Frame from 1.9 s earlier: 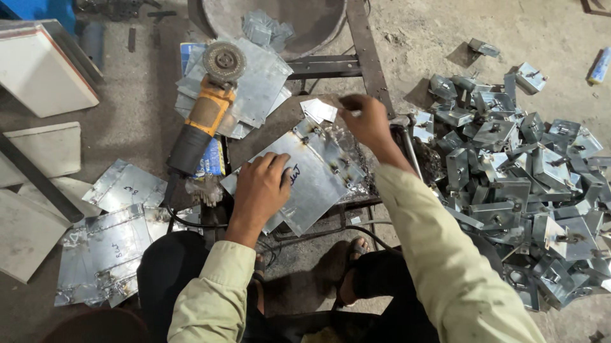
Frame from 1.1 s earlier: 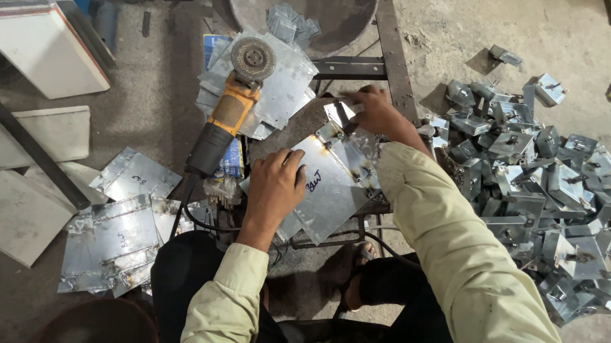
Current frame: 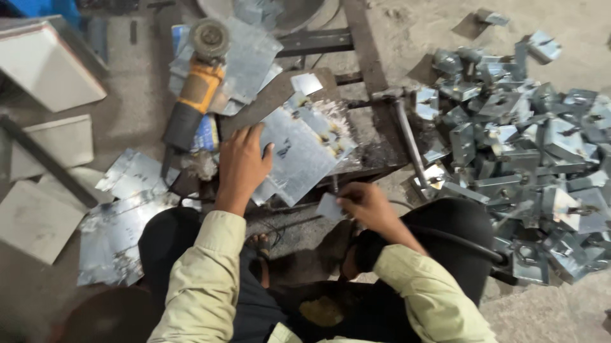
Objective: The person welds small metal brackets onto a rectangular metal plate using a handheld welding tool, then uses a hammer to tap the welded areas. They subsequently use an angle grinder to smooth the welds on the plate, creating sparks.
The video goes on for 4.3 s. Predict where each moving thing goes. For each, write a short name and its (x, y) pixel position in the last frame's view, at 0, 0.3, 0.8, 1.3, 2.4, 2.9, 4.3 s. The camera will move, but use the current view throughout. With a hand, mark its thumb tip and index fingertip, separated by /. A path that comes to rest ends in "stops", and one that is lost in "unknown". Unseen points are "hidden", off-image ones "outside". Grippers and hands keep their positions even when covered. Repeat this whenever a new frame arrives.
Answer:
large metal plate marked with blue writing: (290, 156) (294, 150) (298, 159) (285, 125) (293, 126) (288, 123) (288, 123)
small square metal piece: (330, 207) (321, 213) (340, 213) (349, 183) (329, 168) (327, 167) (324, 167)
left hand: (271, 145)/(261, 124) (291, 140)/(258, 112) (274, 134)/(268, 132) (248, 113)/(243, 107) (307, 184)/(308, 181) (307, 183)/(310, 177) (310, 188)/(309, 183)
right hand: (338, 201)/(337, 199) (328, 206)/(328, 204) (345, 205)/(345, 200) (360, 181)/(360, 180) (336, 180)/(334, 174) stops

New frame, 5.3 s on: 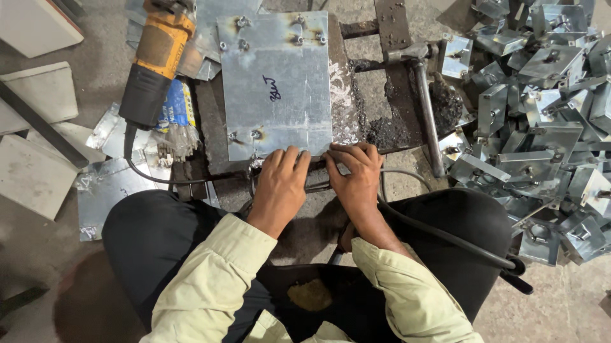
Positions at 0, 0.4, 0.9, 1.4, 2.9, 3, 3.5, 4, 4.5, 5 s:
left hand: (296, 171)/(304, 151) (301, 175)/(316, 151) (300, 173)/(314, 151) (301, 173)/(312, 152) (303, 179)/(321, 152) (303, 178)/(321, 151) (306, 178)/(316, 149) (304, 177)/(304, 144) stops
right hand: (328, 158)/(329, 152) (329, 159)/(330, 151) (434, 179)/(441, 169) (401, 223)/(404, 211) (332, 179)/(330, 154) (333, 175)/(332, 151) (324, 173)/(328, 148) (323, 167)/(323, 146) (323, 158)/(324, 147) (323, 159)/(325, 149)

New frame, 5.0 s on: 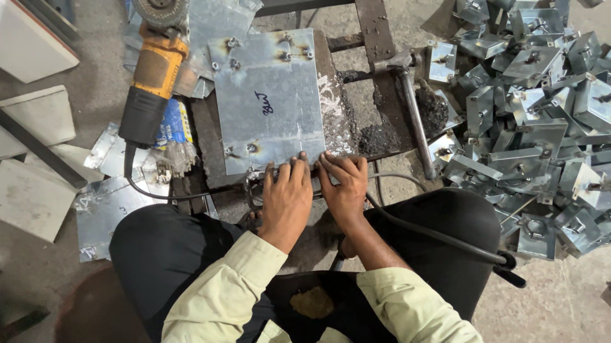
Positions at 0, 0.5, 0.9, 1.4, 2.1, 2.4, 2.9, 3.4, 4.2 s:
black welding electrode holder with cable: (509, 269) (509, 269) (509, 269) (509, 269) (509, 269) (512, 267) (574, 217) (473, 197) (364, 237)
left hand: (304, 182)/(302, 152) (305, 185)/(309, 155) (307, 186)/(312, 155) stops
right hand: (320, 164)/(321, 154) (320, 164)/(322, 155) (320, 174)/(328, 152) (320, 179)/(329, 152) (515, 282)/(475, 279) (548, 258)/(483, 236) (511, 207)/(581, 206) (419, 190)/(492, 169) (347, 249)/(378, 207)

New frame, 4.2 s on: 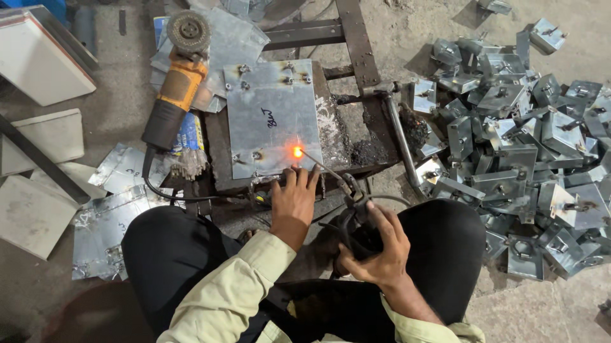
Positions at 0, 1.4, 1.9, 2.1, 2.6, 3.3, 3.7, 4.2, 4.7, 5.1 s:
black welding electrode holder with cable: (361, 217) (360, 225) (364, 216) (361, 215) (361, 220) (382, 208) (378, 210) (393, 206) (407, 203) (406, 203)
left hand: (307, 190)/(316, 164) (322, 193)/(320, 176) (309, 190)/(316, 164) (310, 191)/(316, 165) (312, 197)/(316, 173) (307, 195)/(315, 166) (308, 195)/(316, 166) (311, 194)/(314, 173) (308, 196)/(317, 167) (308, 197)/(318, 166)
right hand: (346, 244)/(372, 202) (343, 240)/(370, 204) (349, 242)/(373, 201) (346, 242)/(369, 200) (343, 240)/(367, 205) (360, 236)/(389, 195) (358, 237)/(386, 197) (362, 235)/(391, 201) (380, 229)/(423, 194) (377, 230)/(421, 196)

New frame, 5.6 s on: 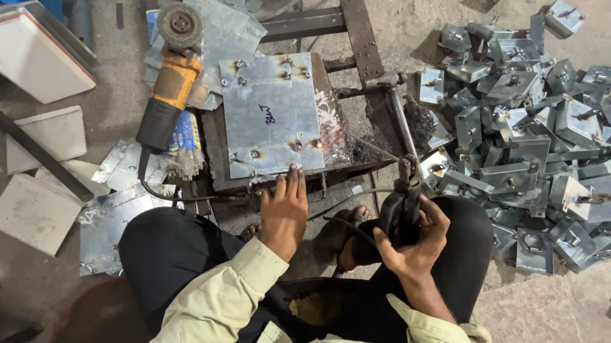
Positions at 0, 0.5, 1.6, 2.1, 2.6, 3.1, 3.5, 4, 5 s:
black welding electrode holder with cable: (406, 203) (387, 223) (376, 227) (365, 225) (361, 225) (359, 223) stops
left hand: (294, 204)/(297, 169) (289, 183)/(287, 170) (285, 186)/(285, 167) (277, 195)/(279, 164) (281, 191)/(282, 161) (285, 191)/(286, 177) (280, 193)/(283, 160) (289, 195)/(288, 187) (283, 193)/(286, 166)
right hand: (379, 227)/(424, 198) (370, 249)/(406, 213) (362, 255)/(396, 221) (350, 253)/(377, 217) (349, 254)/(372, 215) (345, 250)/(371, 215) (348, 252)/(374, 215) (345, 251)/(374, 214) (350, 248)/(375, 213)

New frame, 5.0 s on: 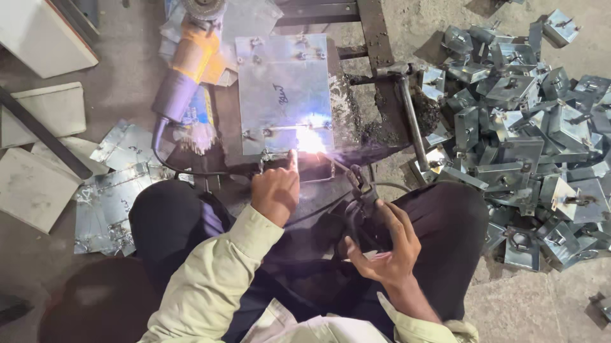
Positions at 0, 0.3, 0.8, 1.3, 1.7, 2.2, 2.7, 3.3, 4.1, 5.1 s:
large metal plate marked with blue writing: (284, 94) (284, 94) (284, 94) (284, 94) (284, 94) (284, 94) (284, 94) (295, 107) (291, 107) (292, 102)
black welding electrode holder with cable: (366, 208) (432, 222) (516, 240) (508, 258) (500, 276) stops
metal-handled hammer: (410, 111) (410, 111) (410, 111) (410, 111) (406, 113) (411, 103) (348, 158) (350, 156) (339, 152) (355, 155)
left hand: (286, 182)/(290, 155) (291, 178)/(292, 165) (285, 182)/(292, 150) (291, 177)/(288, 159) (249, 131)/(237, 124) (223, 117)/(208, 110) (236, 110)/(227, 108) (269, 107)/(255, 108) stops
right hand: (353, 236)/(381, 202) (366, 229)/(407, 199) (543, 254)/(525, 240) (470, 148)/(475, 140) (409, 134)/(425, 127) (420, 132)/(435, 106) (362, 171)/(379, 140) (365, 171)/(379, 146) (357, 164)/(361, 142) (368, 173)/(376, 149)

